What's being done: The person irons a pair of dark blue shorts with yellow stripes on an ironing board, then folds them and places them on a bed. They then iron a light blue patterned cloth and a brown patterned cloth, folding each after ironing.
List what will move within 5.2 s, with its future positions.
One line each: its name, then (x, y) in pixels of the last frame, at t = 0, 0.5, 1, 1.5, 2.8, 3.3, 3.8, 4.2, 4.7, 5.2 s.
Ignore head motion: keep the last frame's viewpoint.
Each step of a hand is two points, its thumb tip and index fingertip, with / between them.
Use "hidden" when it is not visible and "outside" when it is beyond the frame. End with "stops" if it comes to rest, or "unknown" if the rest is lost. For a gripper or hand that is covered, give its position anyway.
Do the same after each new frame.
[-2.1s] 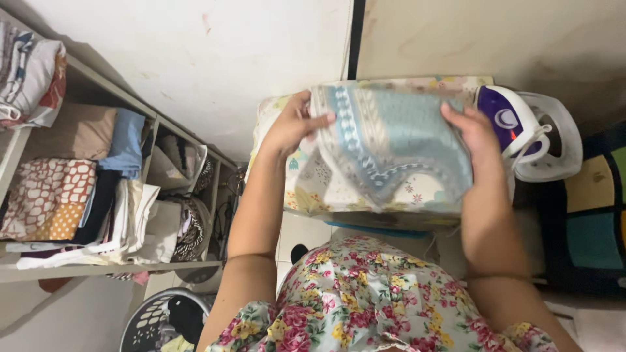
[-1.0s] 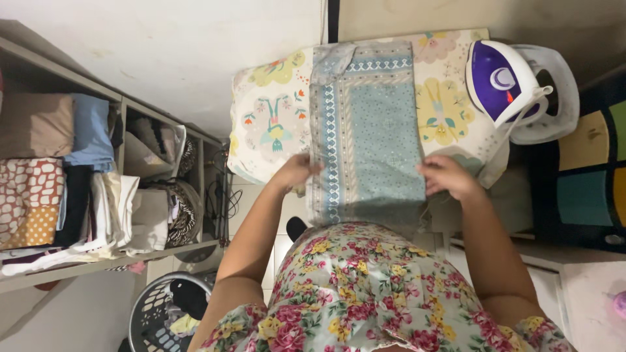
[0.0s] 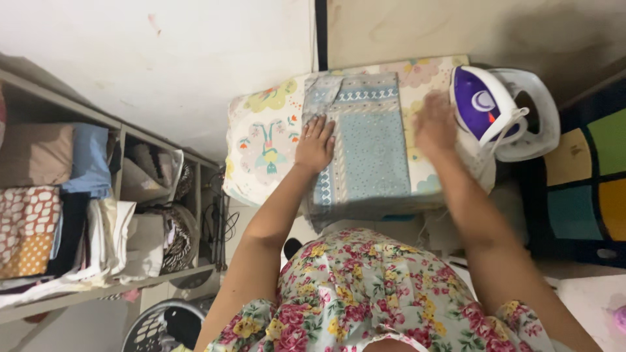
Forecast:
purple and white iron: (486, 106) (435, 121) (344, 137) (338, 97) (375, 107) (379, 146) (451, 119) (465, 102) stops
left hand: (332, 140)/(331, 122) (317, 112)/(326, 95) (305, 161)/(283, 136) (310, 164)/(288, 136) (316, 130)/(311, 110) (315, 129)/(309, 107) (312, 141)/(309, 120) (317, 168)/(299, 152) (320, 180)/(309, 179) (309, 155)/(282, 130)
right hand: (414, 115)/(430, 93) (434, 116)/(432, 94) (323, 145)/(335, 127) (323, 108)/(334, 87) (354, 108)/(377, 97) (371, 157)/(374, 143) (441, 117)/(460, 108) (464, 106)/(473, 101) (395, 175)/(406, 174) (403, 134)/(414, 118)

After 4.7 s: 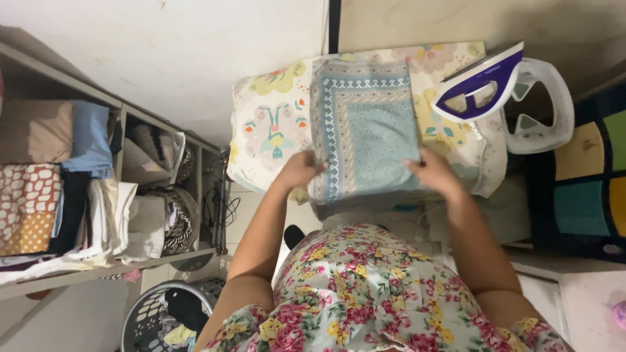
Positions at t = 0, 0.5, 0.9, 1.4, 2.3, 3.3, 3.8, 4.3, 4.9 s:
light blue patterned cloth: (366, 132) (359, 134) (358, 135) (368, 140) (359, 151) (353, 127) stops
left hand: (327, 165)/(315, 164) (316, 139)/(288, 112) (302, 158)/(324, 144) (305, 129)/(322, 128) (307, 153)/(297, 130) (307, 152)/(297, 137) (314, 129)/(297, 104) (319, 120)/(286, 104) (321, 148)/(317, 123)
right hand: (403, 162)/(413, 161) (413, 120)/(424, 104) (415, 149)/(393, 143) (419, 127)/(414, 128) (416, 150)/(423, 118) (399, 152)/(406, 139) (393, 136)/(391, 113) (397, 120)/(420, 100) (383, 146)/(385, 128)

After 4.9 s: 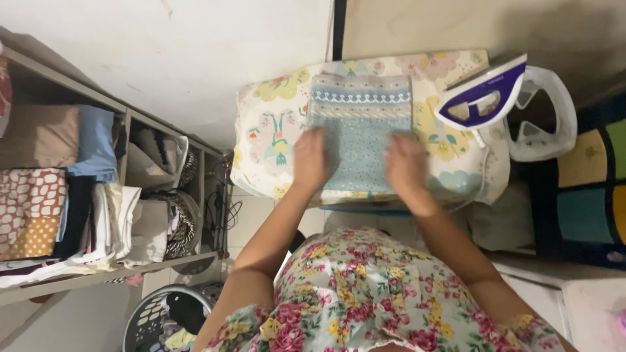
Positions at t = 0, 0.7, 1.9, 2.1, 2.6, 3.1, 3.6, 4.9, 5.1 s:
purple and white iron: (484, 95) (485, 92) (353, 86) (358, 105) (402, 159) (409, 92) (478, 84) (472, 86) (472, 86)
left hand: (325, 154)/(322, 129) (365, 153)/(367, 129) (315, 175)/(313, 148) (315, 176)/(310, 148) (329, 149)/(325, 120) (335, 126)/(327, 103) (341, 122)/(320, 87) (320, 132)/(316, 140) (326, 129)/(315, 131)
right hand: (388, 152)/(389, 134) (470, 124)/(503, 104) (331, 89)/(351, 72) (344, 114)/(354, 95) (388, 166)/(401, 151) (390, 86)/(416, 72) (487, 81)/(493, 79) (413, 139)/(422, 148) (411, 133)/(415, 139)

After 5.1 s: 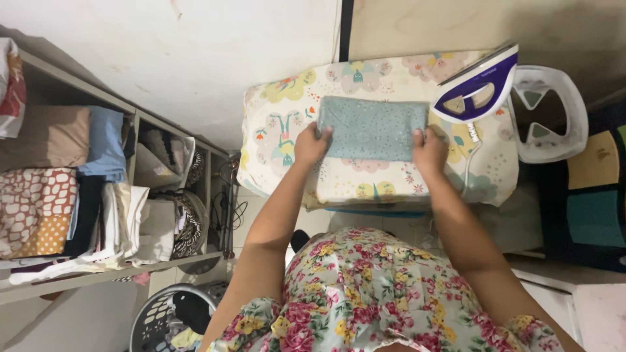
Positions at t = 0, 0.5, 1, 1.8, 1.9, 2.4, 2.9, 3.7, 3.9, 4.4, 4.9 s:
light blue patterned cloth: (373, 129) (356, 135) (356, 135) (356, 135) (356, 135) (356, 135) (374, 130) (357, 128) (343, 119) stops
purple and white iron: (478, 87) (478, 87) (407, 118) (361, 111) (366, 128) (418, 119) (443, 148) (459, 134) (398, 127) (362, 93) (352, 140)
left hand: (331, 127)/(320, 129) (317, 137)/(305, 126) (312, 153)/(301, 136) (313, 152)/(307, 129) (313, 154)/(308, 130) (326, 151)/(325, 135) (340, 113)/(323, 115) (356, 185)/(359, 165) (335, 173)/(337, 164) (330, 179)/(333, 170) (285, 149)/(295, 159)
right hand: (417, 132)/(421, 137) (467, 125)/(484, 124) (390, 115)/(407, 103) (337, 118)/(351, 100) (348, 140)/(357, 121) (396, 113)/(420, 101) (425, 148)/(444, 132) (440, 133)/(464, 114) (381, 131)/(389, 110) (348, 98)/(358, 79) (344, 152)/(341, 140)

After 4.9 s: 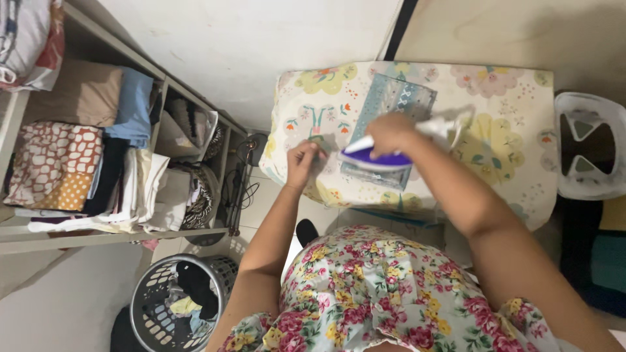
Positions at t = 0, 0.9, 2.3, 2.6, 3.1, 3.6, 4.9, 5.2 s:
light blue patterned cloth: (391, 112) (391, 112) (268, 209) (178, 219) (13, 129) outside (4, 151) outside
purple and white iron: (386, 150) (477, 103) (502, 143) hidden hidden hidden hidden hidden
folded black garment: hidden hidden hidden hidden outside outside outside (5, 138)
left hand: (315, 146)/(322, 158) (357, 168)/(344, 136) (226, 185)/(229, 176) (171, 220)/(168, 212) (8, 177)/(20, 152) outside outside outside
right hand: (375, 160)/(373, 147) (461, 100)/(487, 82) (318, 170)/(310, 159) (226, 164)/(226, 163) (120, 86)/(112, 79) (54, 94)/(46, 84) outside (42, 182)/outside

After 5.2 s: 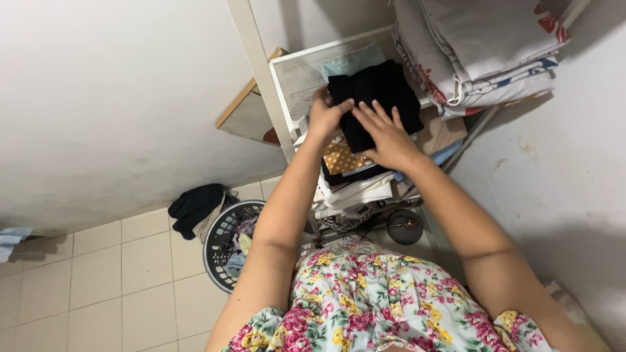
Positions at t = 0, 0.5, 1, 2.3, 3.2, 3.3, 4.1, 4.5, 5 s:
light blue patterned cloth: (354, 65) (354, 81) (518, 78) (506, 67) hidden hidden hidden hidden hidden
folded black garment: (375, 101) (378, 104) (480, 22) (493, 50) hidden hidden hidden hidden hidden
brown and orange patterned cloth: (344, 158) (344, 158) (344, 158) (344, 158) (339, 229) (353, 249) outside outside outside
left hand: (346, 103)/(326, 87) (361, 101)/(364, 106) outside (325, 201)/(323, 194) (349, 218)/(351, 204) (365, 236)/(365, 210) outside outside outside
right hand: (360, 157)/(354, 109) (412, 143)/(400, 118) (553, 66)/(524, 29) (354, 170)/(348, 154) (356, 255)/(358, 250) (366, 266)/(374, 255) outside outside outside

